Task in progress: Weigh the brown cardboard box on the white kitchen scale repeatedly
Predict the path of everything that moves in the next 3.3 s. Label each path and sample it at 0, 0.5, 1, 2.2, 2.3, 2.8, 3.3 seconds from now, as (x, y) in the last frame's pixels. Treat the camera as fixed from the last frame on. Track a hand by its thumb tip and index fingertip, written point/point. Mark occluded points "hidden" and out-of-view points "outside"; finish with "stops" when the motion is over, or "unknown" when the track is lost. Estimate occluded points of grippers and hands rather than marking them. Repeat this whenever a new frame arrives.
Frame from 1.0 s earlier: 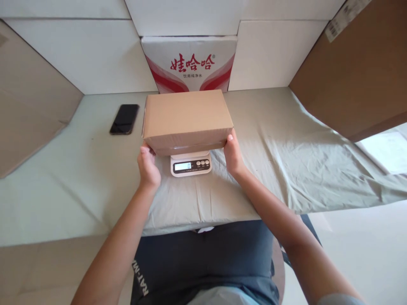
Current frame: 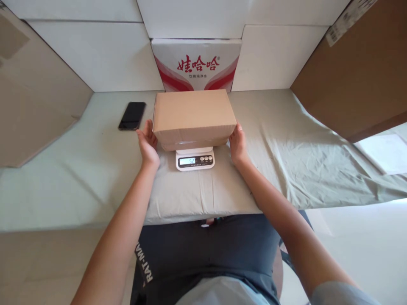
left hand: (134, 127)/(152, 119) (137, 128)/(155, 119) (140, 131)/(159, 122) (142, 137)/(159, 121) (143, 138)/(159, 121) (141, 135)/(153, 118) (151, 137)/(172, 126)

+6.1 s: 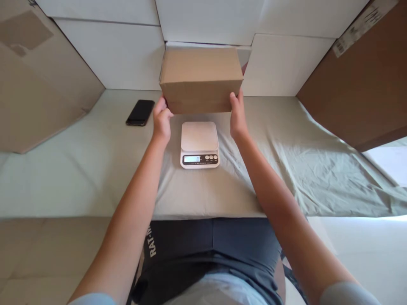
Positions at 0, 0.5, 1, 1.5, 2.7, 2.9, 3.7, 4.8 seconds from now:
brown cardboard box: (201, 80) (203, 108) (203, 114) (203, 116) stops
left hand: (175, 108)/(176, 98) (171, 143)/(172, 121) (173, 147)/(175, 126) (173, 142)/(174, 127) (172, 142)/(173, 127) (173, 143)/(174, 127) (166, 139)/(164, 120) (158, 138)/(157, 118)
right hand: (233, 90)/(229, 78) (235, 131)/(235, 111) (235, 134)/(236, 114) (233, 136)/(236, 115) (235, 136)/(233, 118) (234, 136)/(233, 118) (243, 131)/(242, 118) (243, 130)/(241, 118)

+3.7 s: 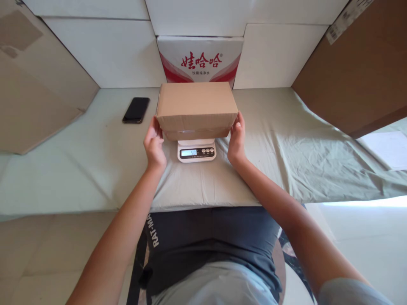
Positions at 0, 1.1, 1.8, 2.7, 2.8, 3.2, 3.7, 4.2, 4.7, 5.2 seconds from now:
left hand: (162, 134)/(160, 115) (155, 134)/(152, 114) (128, 128)/(152, 113) (130, 128)/(160, 112) (130, 128)/(161, 112) (130, 127)/(161, 113) (132, 127)/(161, 112) (130, 126)/(161, 113) (134, 125)/(162, 113) (137, 125)/(166, 116)
right hand: (237, 123)/(237, 110) (238, 121)/(235, 110) (237, 122)/(231, 108) (236, 121)/(228, 112) (235, 121)/(228, 112) (235, 121)/(226, 113) (235, 120)/(225, 113) (235, 119)/(224, 112) stops

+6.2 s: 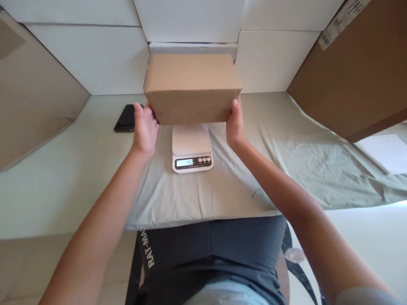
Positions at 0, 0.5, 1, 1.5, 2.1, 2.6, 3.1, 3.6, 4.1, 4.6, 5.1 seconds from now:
brown cardboard box: (193, 88) (192, 97) (192, 100) (192, 100) (192, 101) (192, 101) (192, 100) (190, 97) (191, 93) (193, 114) (192, 118)
left hand: (131, 101)/(165, 99) (154, 107)/(170, 102) (153, 107)/(171, 103) (153, 107)/(171, 104) (149, 108)/(164, 103) (151, 107)/(166, 102) (154, 106)/(169, 104) (150, 105)/(165, 102) (136, 110)/(163, 103) (139, 136)/(165, 127) (138, 141)/(164, 132)

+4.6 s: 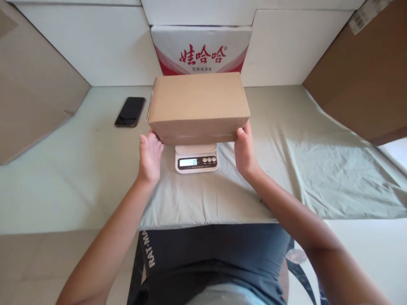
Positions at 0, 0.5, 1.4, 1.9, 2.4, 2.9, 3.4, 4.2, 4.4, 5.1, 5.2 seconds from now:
left hand: (139, 134)/(167, 123) (138, 139)/(167, 128) (138, 141)/(166, 128) (140, 140)/(165, 128) (96, 120)/(145, 112) (108, 123)/(150, 110) (115, 121)/(156, 109) (121, 122)/(157, 114) (121, 122)/(157, 114) (120, 130)/(157, 117) (121, 130)/(159, 116)
right hand: (237, 128)/(233, 108) (236, 132)/(233, 110) (235, 130)/(231, 112) (235, 131)/(229, 113) (255, 122)/(248, 108) (249, 126)/(240, 114) (250, 125)/(239, 115) (250, 126)/(239, 116) (250, 125)/(239, 115) (254, 124)/(239, 108) (254, 123)/(239, 108)

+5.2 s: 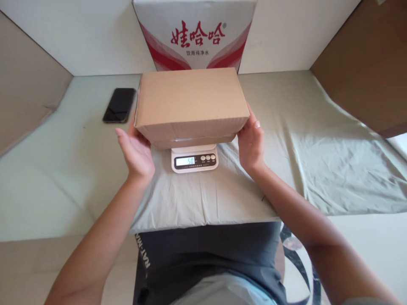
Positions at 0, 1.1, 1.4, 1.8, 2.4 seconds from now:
left hand: (104, 130)/(149, 111) (106, 131)/(152, 111) (108, 131)/(152, 112) (112, 130)/(154, 121) (121, 127)/(155, 121)

